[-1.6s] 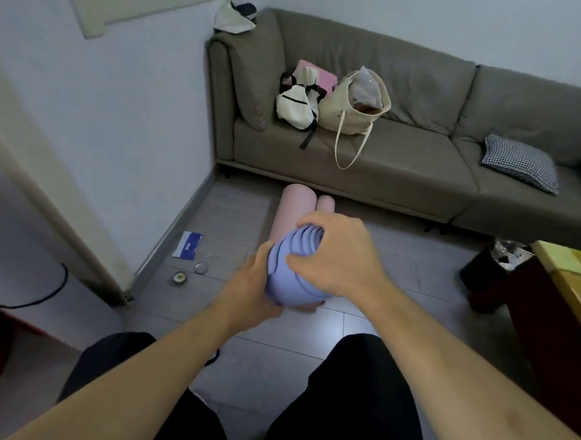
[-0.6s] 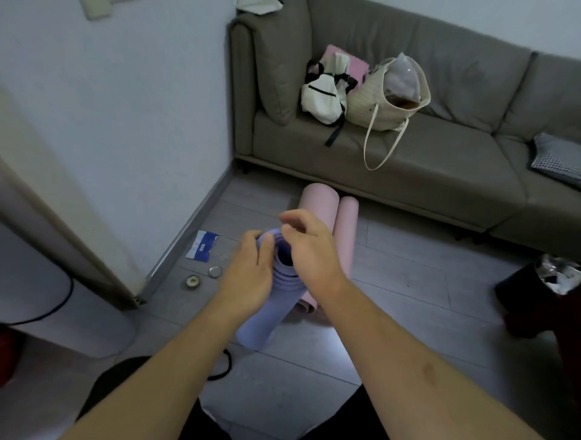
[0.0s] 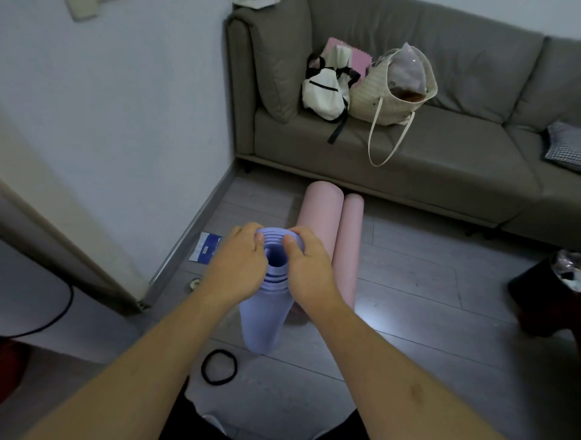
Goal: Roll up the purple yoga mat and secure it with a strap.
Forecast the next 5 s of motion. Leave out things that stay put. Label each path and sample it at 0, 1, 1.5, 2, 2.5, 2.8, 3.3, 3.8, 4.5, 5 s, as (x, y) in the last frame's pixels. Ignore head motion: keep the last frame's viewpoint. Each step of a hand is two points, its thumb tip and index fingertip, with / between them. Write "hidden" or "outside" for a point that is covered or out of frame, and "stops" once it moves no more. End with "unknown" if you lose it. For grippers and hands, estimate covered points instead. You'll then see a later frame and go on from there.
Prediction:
purple yoga mat: (267, 301) (270, 296) (273, 290) (265, 300) (254, 296) (229, 279) (240, 269) (250, 324) (302, 313) (292, 302)
black elastic loop strap: (219, 367) (219, 367) (219, 367) (219, 367) (219, 367) (219, 367) (219, 367) (219, 367) (237, 320) (244, 238)
left hand: (255, 231)/(263, 239) (271, 213)/(259, 231) (272, 208)/(267, 230) (261, 235)/(263, 231) (258, 249)/(248, 254) (207, 227)/(197, 243) (194, 223)/(191, 239) (212, 311)/(211, 312) (231, 318)/(228, 322) (237, 237)/(258, 227)
right hand: (289, 235)/(281, 240) (287, 228)/(287, 238) (292, 213)/(291, 229) (281, 260)/(281, 250) (273, 254)/(278, 244) (208, 258)/(208, 208) (196, 249)/(207, 230) (227, 311)/(231, 299) (253, 324)/(253, 312) (263, 279)/(274, 259)

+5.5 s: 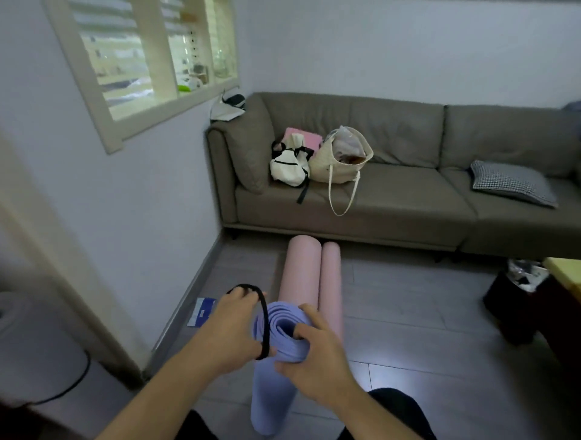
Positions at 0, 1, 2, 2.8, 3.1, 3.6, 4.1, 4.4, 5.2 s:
purple yoga mat: (275, 374) (273, 372) (264, 365) (277, 382) (271, 382) (254, 359) (250, 355) (247, 358) (255, 354)
black elastic loop strap: (261, 318) (271, 330) (266, 378) (282, 390) (286, 386) (278, 392) (254, 362) (248, 365) (258, 373)
left hand: (272, 352)/(267, 304) (256, 349)/(260, 325) (257, 366)/(264, 315) (269, 341)/(266, 361) (257, 361)/(255, 366) (239, 376)/(239, 381) (258, 295)/(260, 296) (242, 306)/(240, 302) (251, 301)/(247, 297)
right hand: (276, 366)/(284, 346) (271, 319)/(266, 320) (285, 354)/(284, 359) (275, 334)/(289, 325) (272, 328)/(286, 321) (251, 316)/(267, 314) (265, 288)/(261, 288) (284, 341)/(277, 342) (287, 308)/(287, 315)

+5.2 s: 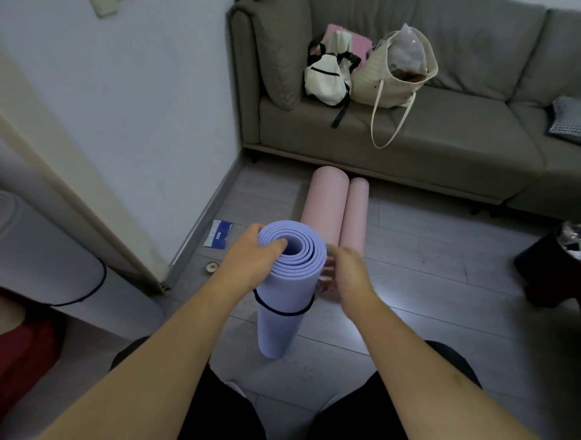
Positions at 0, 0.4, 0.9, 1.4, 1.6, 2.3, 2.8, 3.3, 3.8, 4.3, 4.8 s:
purple yoga mat: (284, 295) (297, 299) (301, 294) (291, 291) (286, 287) (290, 267) (321, 284) (305, 291) (353, 264) (354, 258) (333, 272)
black elastic loop strap: (284, 312) (296, 317) (298, 318) (292, 312) (292, 312) (285, 277) (309, 284) (293, 284) (349, 274) (328, 274) (357, 279)
left hand: (284, 237)/(278, 231) (264, 266)/(269, 267) (273, 286)/(276, 299) (271, 295)/(279, 255) (304, 302)/(279, 243) (297, 222)/(270, 170) (324, 203)/(302, 140) (337, 195)/(292, 132) (271, 178)/(273, 209) (269, 271)/(262, 283) (412, 253)/(306, 145)
right hand: (323, 249)/(320, 256) (308, 244)/(317, 231) (321, 245)/(324, 237) (304, 237)/(311, 235) (307, 227)/(308, 233) (331, 267)/(328, 284) (348, 233)/(341, 257) (341, 258)/(342, 259) (343, 238)/(419, 123) (349, 219)/(427, 126) (343, 170)/(395, 113)

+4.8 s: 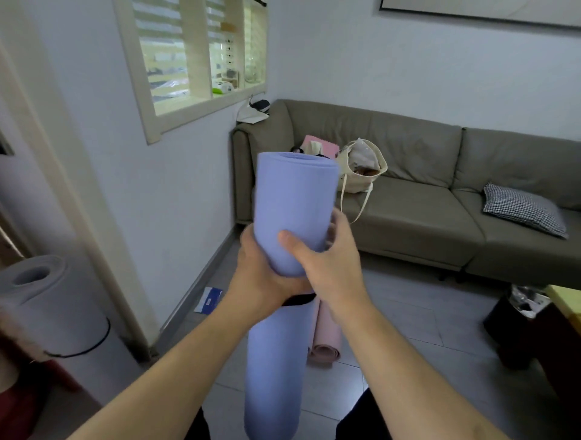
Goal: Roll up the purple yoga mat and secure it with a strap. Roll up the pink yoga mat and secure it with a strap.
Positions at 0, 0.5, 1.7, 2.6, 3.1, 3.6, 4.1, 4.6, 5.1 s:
purple yoga mat: (283, 295) (277, 288) (291, 294) (267, 278) (148, 301) (140, 308) (139, 308) (136, 292) (136, 292)
black elastic loop strap: (298, 299) (277, 299) (165, 334) stops
pink yoga mat: (327, 331) (327, 331) (327, 331) (327, 331) (327, 331) (327, 331) (327, 331) (327, 331) (306, 269)
left hand: (323, 280)/(270, 224) (289, 270)/(279, 239) (251, 273)/(259, 285) (251, 300)/(235, 241) (140, 306)/(100, 256) (131, 299)/(91, 262) (145, 289)/(139, 253) (260, 288)/(268, 274) (275, 281)/(282, 274)
right hand: (284, 236)/(314, 209) (311, 271)/(314, 285) (285, 263)/(314, 218) (248, 270)/(280, 220) (127, 290)/(129, 232) (132, 303)/(128, 261) (163, 307)/(158, 263) (287, 328)/(290, 324) (305, 327)/(304, 329)

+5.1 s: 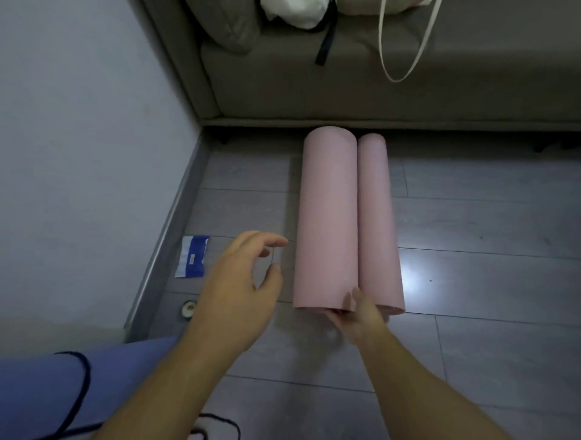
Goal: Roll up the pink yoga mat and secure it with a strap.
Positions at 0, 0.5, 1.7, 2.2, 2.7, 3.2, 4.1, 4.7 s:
pink yoga mat: (345, 222) (362, 202) hidden hidden hidden hidden hidden hidden
left hand: (275, 266)/(287, 245) (289, 280)/(300, 258) unknown
right hand: (346, 290)/(344, 292) (381, 223)/(382, 222) unknown

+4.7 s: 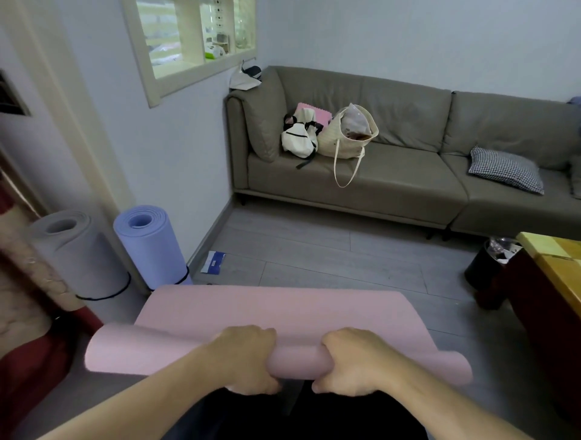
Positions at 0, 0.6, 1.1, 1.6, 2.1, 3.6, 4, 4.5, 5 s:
pink yoga mat: (286, 336) (285, 337) (285, 310) (282, 319) (285, 323) (285, 324) (285, 324) (286, 323) (280, 321)
left hand: (279, 386)/(266, 354) (261, 366)/(264, 351) (261, 328)/(260, 319) (255, 332)/(245, 326) (251, 335)/(246, 329) (256, 345)/(252, 338) (258, 345)/(255, 337) (263, 341)/(263, 329) (245, 369)/(248, 346)
right hand: (316, 388)/(332, 363) (343, 372)/(333, 363) (318, 336)/(317, 323) (316, 344)/(330, 335) (320, 352)/(341, 348) (331, 354)/(336, 354) (335, 352)/(327, 346) (335, 373)/(326, 349) (323, 346)/(323, 341)

